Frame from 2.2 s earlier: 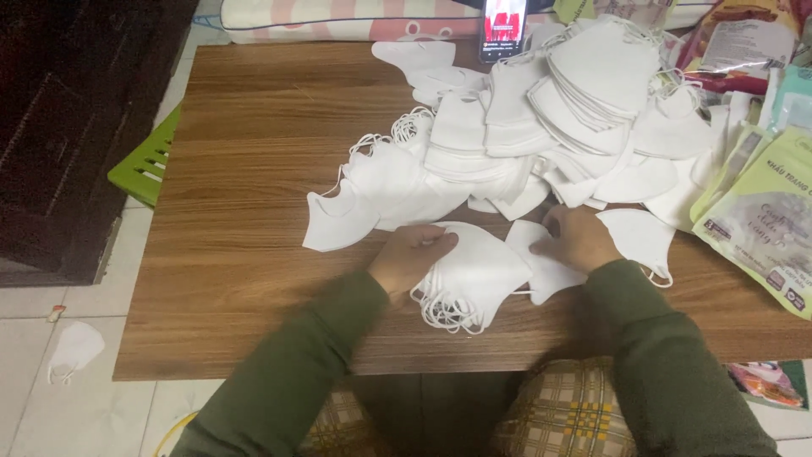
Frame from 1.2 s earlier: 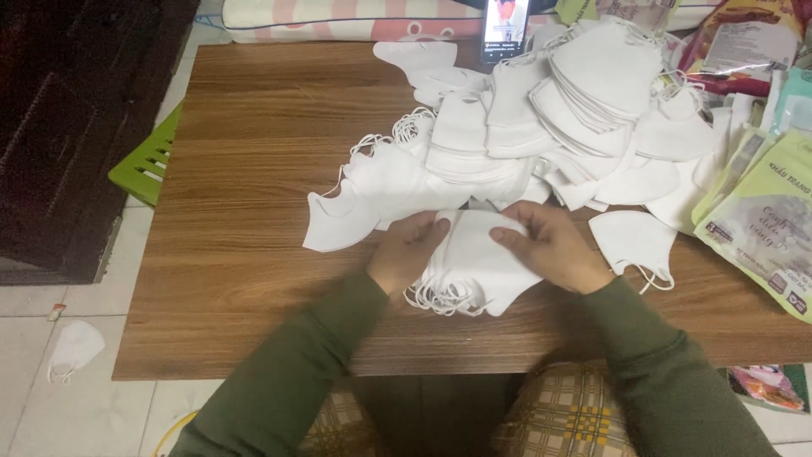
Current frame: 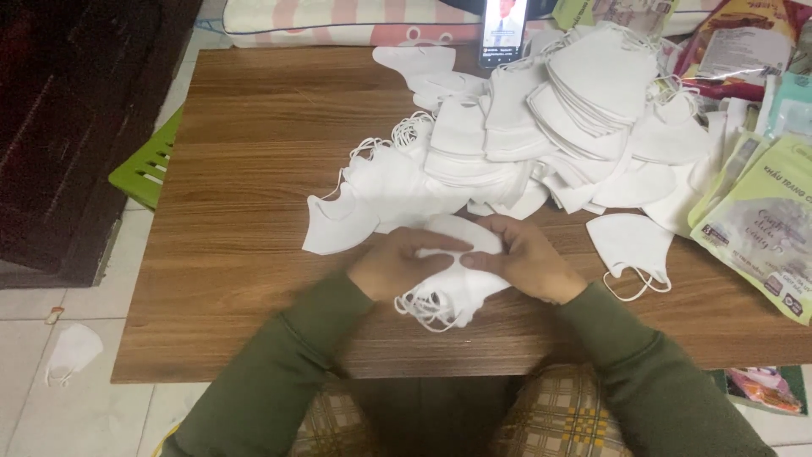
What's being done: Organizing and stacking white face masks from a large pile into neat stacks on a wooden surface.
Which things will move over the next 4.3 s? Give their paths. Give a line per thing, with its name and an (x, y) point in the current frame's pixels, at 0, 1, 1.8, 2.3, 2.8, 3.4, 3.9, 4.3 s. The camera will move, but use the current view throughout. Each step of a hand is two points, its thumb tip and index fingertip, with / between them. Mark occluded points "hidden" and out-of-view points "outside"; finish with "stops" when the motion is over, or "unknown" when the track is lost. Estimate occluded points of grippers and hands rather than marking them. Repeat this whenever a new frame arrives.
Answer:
stack of white face masks: (450, 260) (404, 206) (427, 250) (344, 196) (243, 213) (227, 228) (255, 228) (254, 219)
small stack of white face masks: hidden (523, 293) (523, 293) (535, 278) (605, 247) stops
white face mask: (631, 244) (631, 244) (481, 261) hidden hidden hidden hidden hidden
white face mask: (336, 222) (336, 222) (336, 222) (336, 222) (336, 222) (332, 209) (367, 207) hidden
loose bunch of white face masks: (391, 184) (391, 184) (391, 184) (391, 184) (391, 184) (354, 173) (374, 170) (377, 206)
left hand: (454, 260)/(466, 247) (386, 202)/(394, 181) (457, 234)/(445, 226) (321, 182)/(326, 188) (199, 205)/(213, 205) (187, 224)/(202, 222) (216, 218)/(233, 217) (221, 214)/(238, 213)
right hand: (460, 259)/(461, 239) (545, 281)/(533, 274) (488, 256)/(490, 240) (491, 308)/(489, 281) (437, 259)/(416, 238) (363, 222)/(360, 211) (415, 227)/(382, 188) (428, 196)/(414, 185)

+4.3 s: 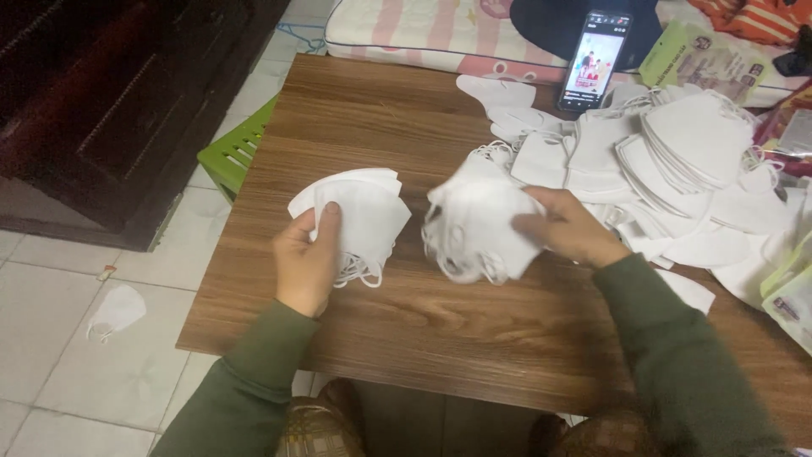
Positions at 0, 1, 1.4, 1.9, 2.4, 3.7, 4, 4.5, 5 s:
stack of white face masks: (357, 218) (491, 246) (486, 243) (484, 243) (509, 261) (511, 261) (510, 261) (475, 225) (476, 228)
loose bunch of white face masks: (482, 226) (555, 301) (572, 293) (595, 290) (600, 304) stops
left hand: (333, 209)/(341, 210) (473, 232)/(478, 232) (468, 228)/(475, 228) (469, 228)/(474, 228) (491, 243)/(498, 247) (489, 237)/(502, 254) (489, 241)/(501, 256) (458, 214)/(464, 212) (460, 214)/(465, 213)
right hand: (514, 224)/(501, 211) (571, 288)/(568, 267) (580, 284)/(569, 263) (568, 285)/(548, 283) (560, 273)/(552, 271) (552, 259)/(550, 267) (551, 253)/(548, 267) (548, 267)/(551, 252) (544, 273)/(541, 258)

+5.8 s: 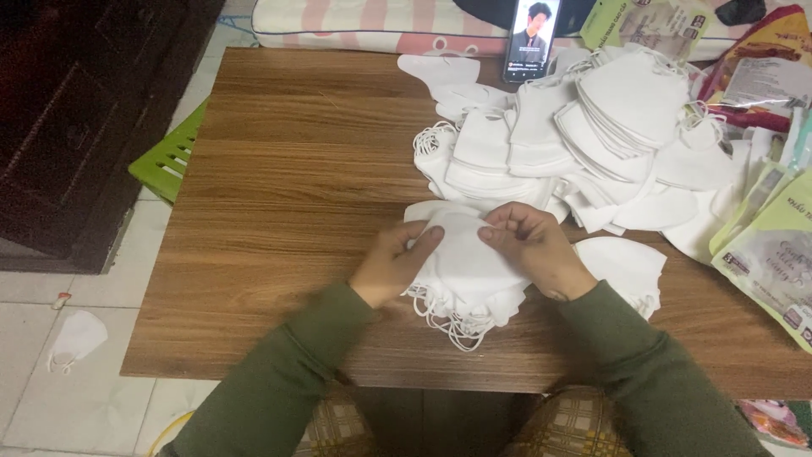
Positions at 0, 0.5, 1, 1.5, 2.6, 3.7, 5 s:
stack of white face masks: (457, 249) (425, 223) (422, 222) (453, 243) (426, 224) (414, 214) (414, 218)
loose bunch of white face masks: (480, 306) (480, 306) (477, 288) (477, 305) (475, 290) stops
left hand: (439, 231)/(451, 236) (408, 213)/(413, 209) (403, 207)/(412, 206) (427, 224)/(436, 224) (405, 209)/(411, 206) (394, 205)/(400, 199) (397, 203)/(400, 198)
right hand: (480, 234)/(482, 228) (501, 248)/(498, 231) (487, 258)/(489, 246) (488, 239)/(491, 233) (481, 256)/(487, 239) (498, 247)/(494, 239) (474, 265)/(475, 244)

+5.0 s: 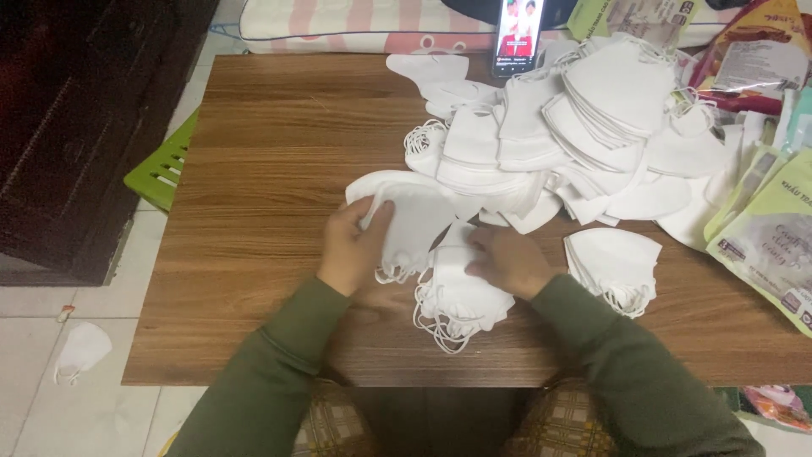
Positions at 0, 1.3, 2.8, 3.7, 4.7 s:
stack of white face masks: (405, 218) (411, 222) (447, 255) (404, 221) (447, 259)
loose bunch of white face masks: (466, 286) (464, 279) (472, 303) (463, 280) (480, 304)
left hand: (386, 204)/(390, 198) (390, 207)/(396, 204) (433, 238)/(435, 237) (383, 202)/(391, 200) (425, 233)/(437, 230)
right hand: (467, 262)/(468, 241) (483, 245)/(480, 243) (468, 232)/(461, 227) (480, 236)/(477, 224) (467, 233)/(463, 228)

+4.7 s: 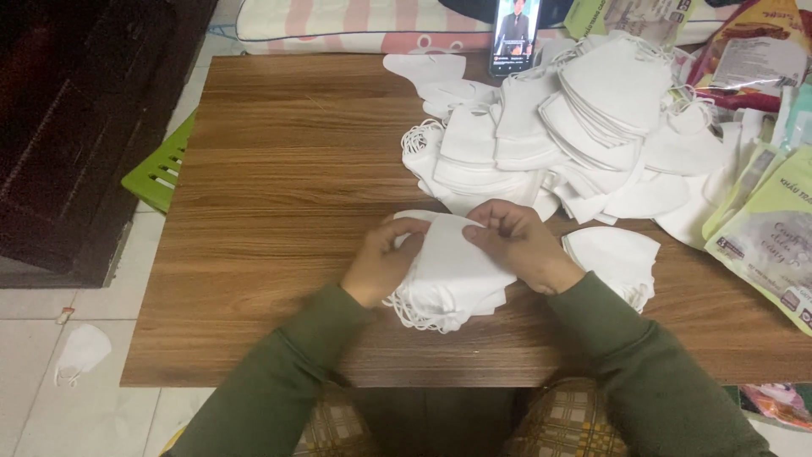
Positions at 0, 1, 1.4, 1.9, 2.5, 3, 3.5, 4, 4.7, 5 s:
stack of white face masks: (447, 258) (409, 221) (428, 243) (453, 276) (475, 264) (467, 268) (474, 275) (457, 263) (477, 293) (476, 293)
loose bunch of white face masks: (480, 303) (456, 289) (535, 196) (495, 234) hidden hidden hidden hidden hidden hidden
left hand: (423, 232)/(436, 229) (374, 201)/(378, 202) (405, 218)/(402, 219) (430, 234)/(433, 231) (361, 186)/(365, 177) (436, 227)/(439, 213) (364, 191)/(371, 183) (390, 202)/(397, 198) (432, 250)/(446, 240) (442, 255)/(457, 248)
right hand: (466, 232)/(462, 227) (458, 266)/(472, 246) (559, 175)/(569, 161) (505, 210)/(504, 199) (483, 232)/(480, 229) (470, 245)/(467, 243) (479, 245)/(465, 228) (488, 238)/(459, 221) (474, 267)/(465, 262) (472, 267)/(469, 262)

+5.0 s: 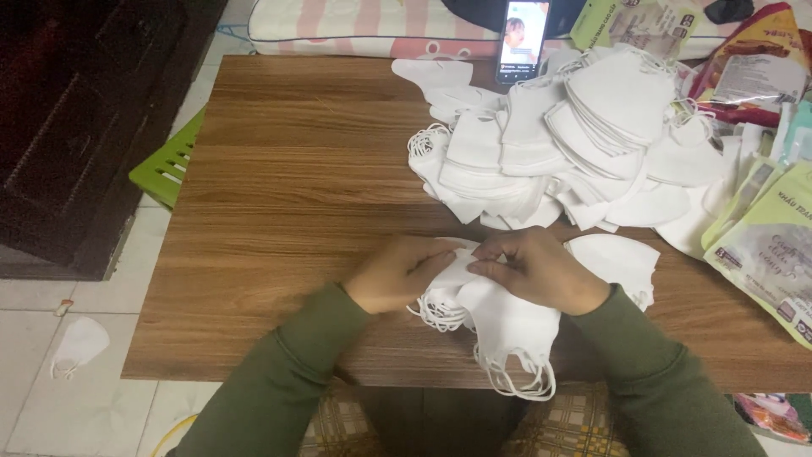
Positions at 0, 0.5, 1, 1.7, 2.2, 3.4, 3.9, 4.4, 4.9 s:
stack of white face masks: (482, 294) (484, 275) (464, 261) (465, 258) (460, 258) (461, 271) (452, 256) (461, 271) (452, 271)
left hand: (450, 256)/(464, 250) (404, 210)/(415, 196) (423, 223)/(435, 215) (434, 225)/(438, 219) (423, 220)/(432, 217) (429, 227)/(448, 231) (414, 210)/(432, 215) (428, 220)/(446, 223) (424, 220)/(436, 221)
right hand: (478, 269)/(475, 264) (499, 255)/(495, 237) (495, 236)/(497, 223) (498, 212)/(494, 203) (509, 227)/(498, 211) (480, 243)/(477, 222) (486, 226)/(488, 220) (480, 233)/(484, 227) (454, 259)/(454, 227)

